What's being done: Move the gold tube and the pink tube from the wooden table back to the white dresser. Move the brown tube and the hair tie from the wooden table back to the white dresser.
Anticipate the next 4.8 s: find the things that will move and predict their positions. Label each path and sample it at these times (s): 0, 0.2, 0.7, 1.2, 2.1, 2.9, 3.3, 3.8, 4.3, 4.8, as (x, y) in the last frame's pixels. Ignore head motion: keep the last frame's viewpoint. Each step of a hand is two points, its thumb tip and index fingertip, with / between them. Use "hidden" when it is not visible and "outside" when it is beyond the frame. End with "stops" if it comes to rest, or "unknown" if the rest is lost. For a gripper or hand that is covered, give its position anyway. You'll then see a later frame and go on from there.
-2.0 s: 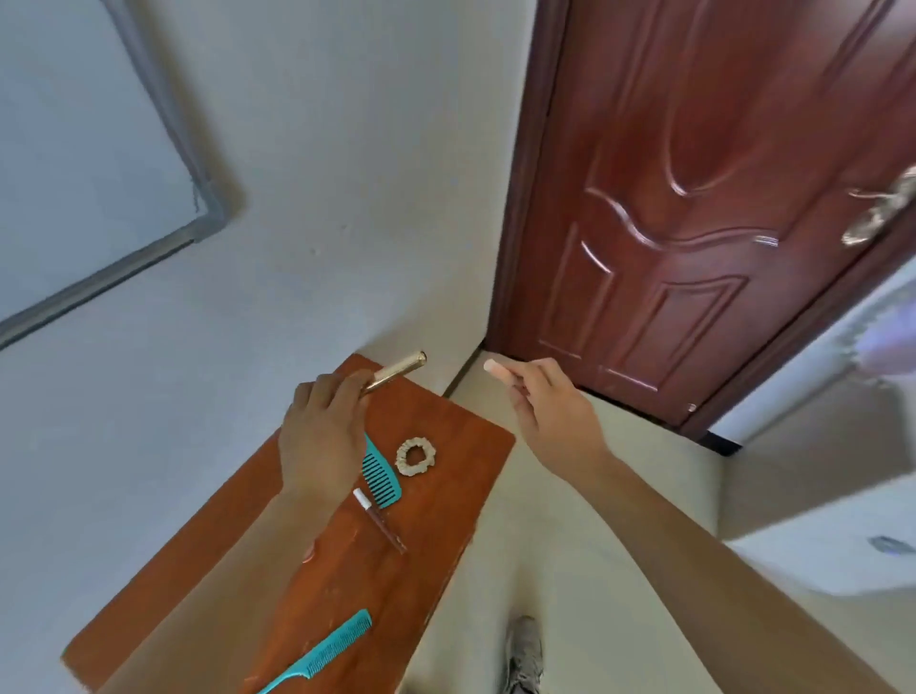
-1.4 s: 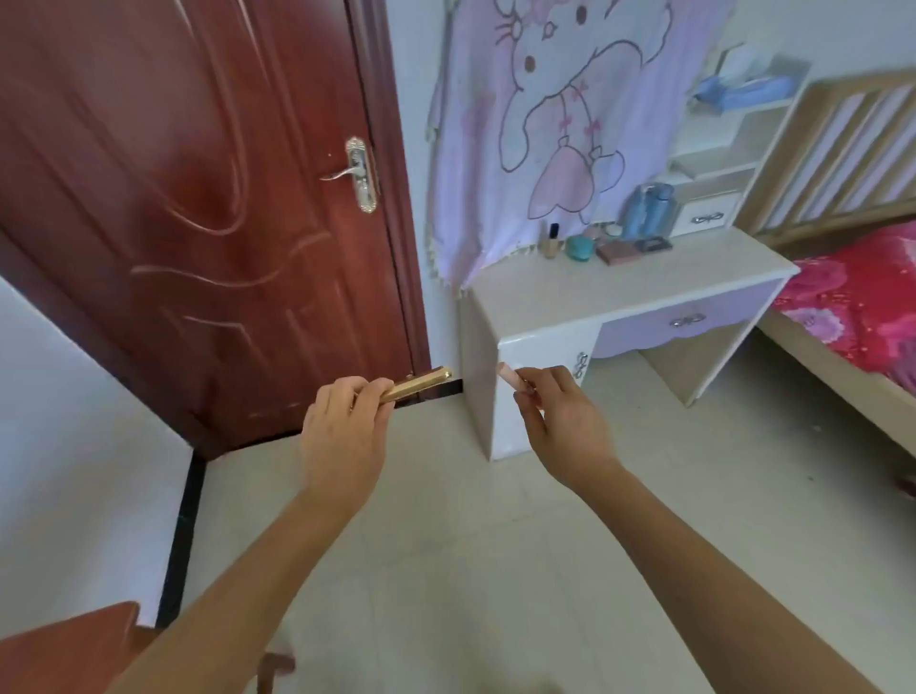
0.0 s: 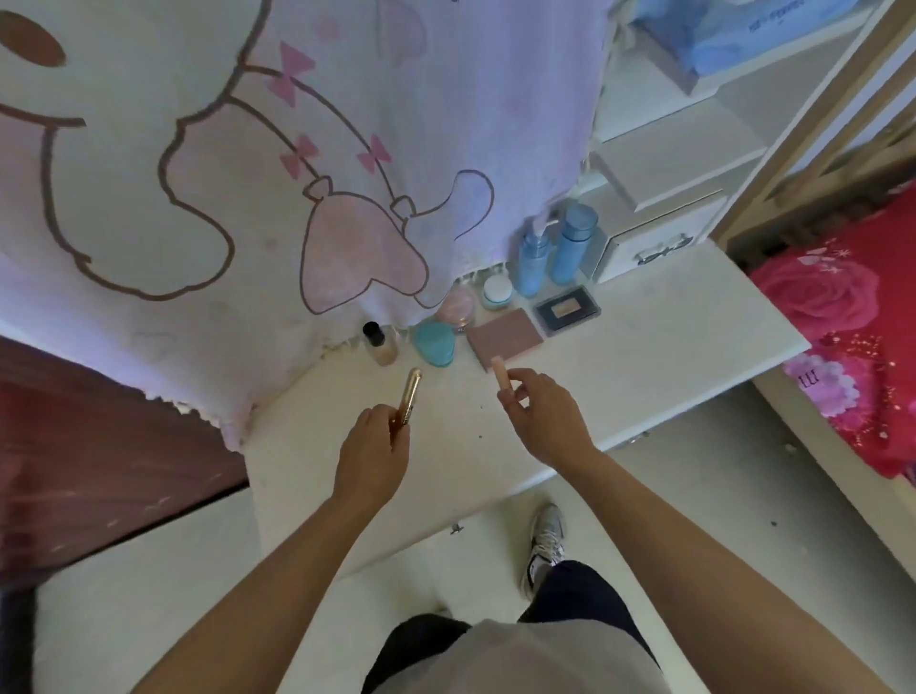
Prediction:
pink tube: (502, 376) (493, 378) (470, 381) hidden hidden hidden hidden hidden hidden hidden
left hand: (403, 423)/(401, 424) (426, 426)/(420, 432) (418, 403)/(407, 398) (324, 360)/(297, 338) unknown
right hand: (504, 388)/(506, 376) (501, 389)/(499, 373) (471, 393)/(472, 373) (415, 332)/(413, 322) unknown

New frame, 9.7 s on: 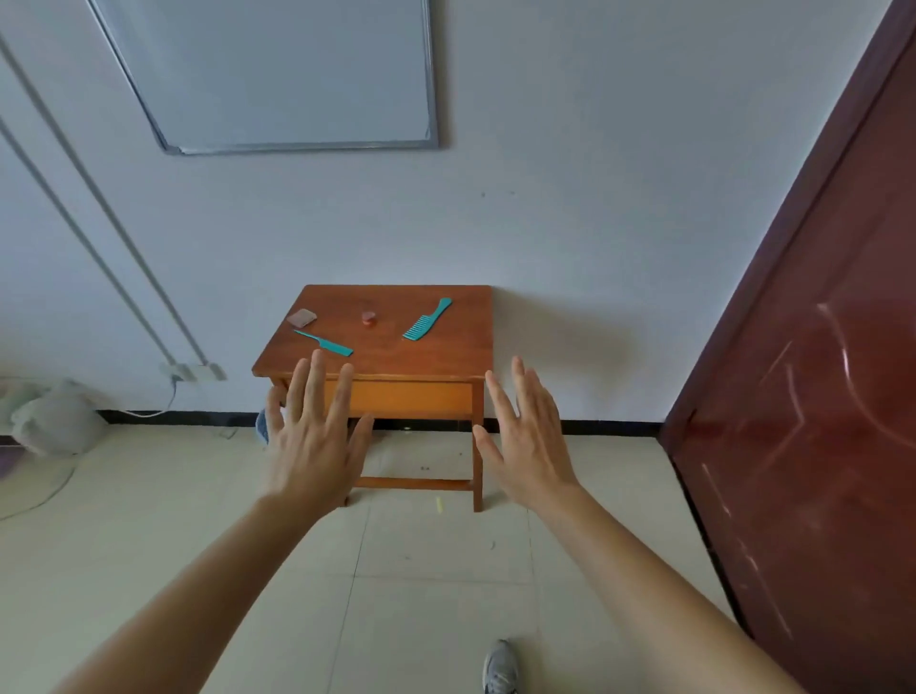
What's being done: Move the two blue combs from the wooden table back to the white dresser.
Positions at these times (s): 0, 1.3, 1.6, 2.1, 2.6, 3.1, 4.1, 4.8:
blue rat-tail comb: (325, 343) (325, 343) (333, 347) (347, 344) (345, 334) (412, 283) outside outside
blue wide-tooth comb: (428, 319) (428, 319) (419, 326) (433, 333) (405, 340) (477, 330) hidden hidden
left hand: (371, 413)/(346, 372) (318, 359)/(335, 337) (334, 357)/(351, 333) (347, 341)/(350, 336) (347, 334)/(349, 329) (410, 288)/(415, 281) outside outside
right hand: (479, 422)/(497, 371) (403, 336)/(406, 321) (406, 340)/(390, 324) (416, 331)/(409, 319) (406, 336)/(410, 332) (473, 314)/(478, 306) unknown

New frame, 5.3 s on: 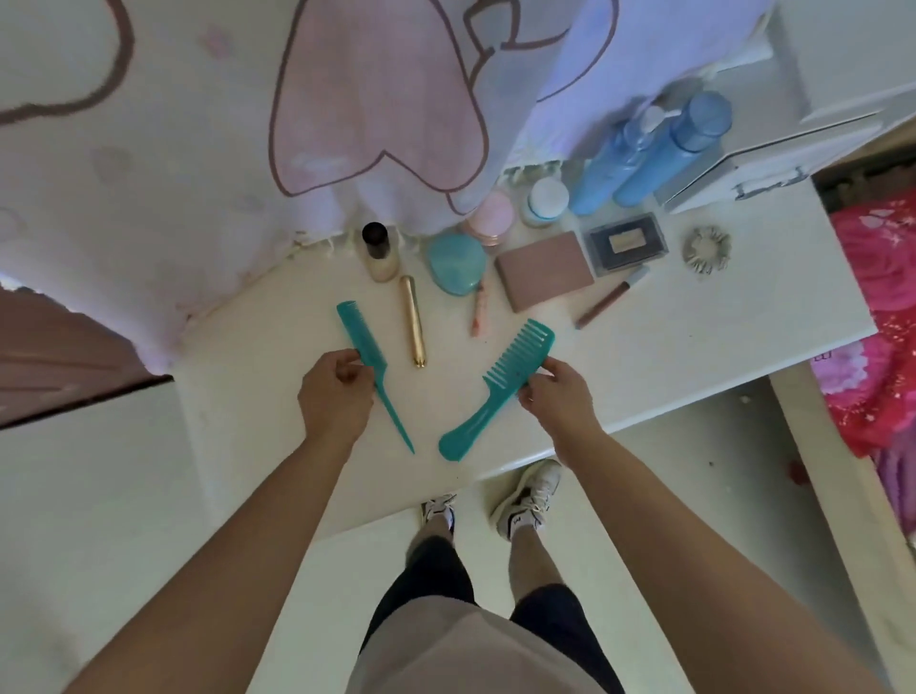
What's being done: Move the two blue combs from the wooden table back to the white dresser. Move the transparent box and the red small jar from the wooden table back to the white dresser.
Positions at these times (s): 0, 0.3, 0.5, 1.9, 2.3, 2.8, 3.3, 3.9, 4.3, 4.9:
left hand: (368, 366)/(357, 354) (343, 352)/(334, 346) (251, 342)/(240, 326) unknown
right hand: (530, 384)/(531, 362) (537, 337)/(545, 322) (538, 265)/(531, 262) unknown

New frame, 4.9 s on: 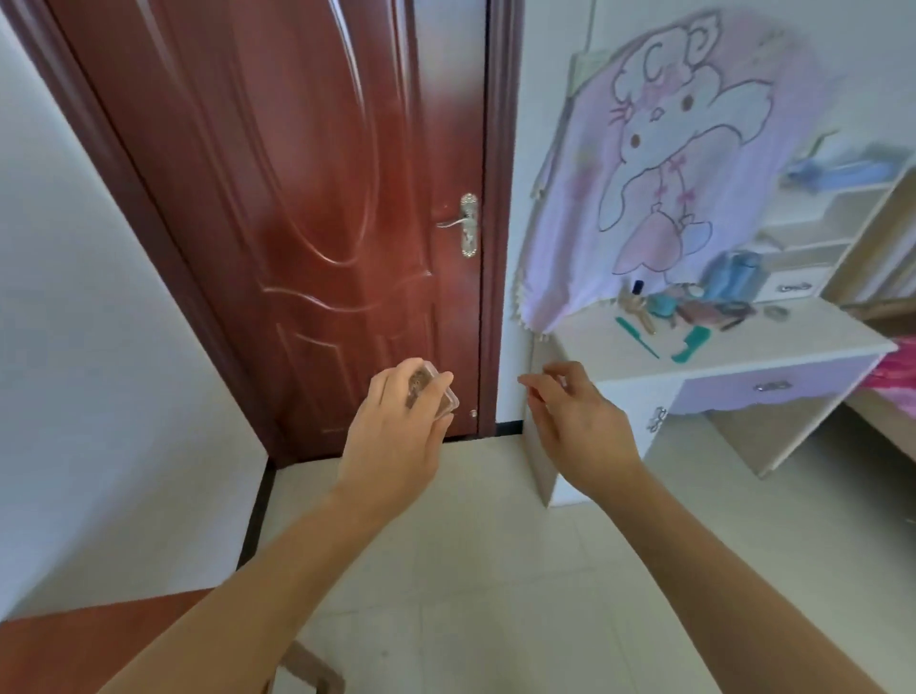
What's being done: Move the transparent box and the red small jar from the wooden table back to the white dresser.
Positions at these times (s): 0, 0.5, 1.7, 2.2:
small transparent box: (431, 391) (761, 336) (812, 299) (780, 340)
small red jar: (534, 391) (853, 358) (871, 292) (810, 333)
left hand: (441, 416)/(441, 380) (769, 366)/(779, 333) (819, 304)/(819, 295) (786, 342)/(782, 336)
right hand: (537, 404)/(527, 385) (874, 365)/(861, 346) (885, 289)/(870, 278) (817, 325)/(806, 326)

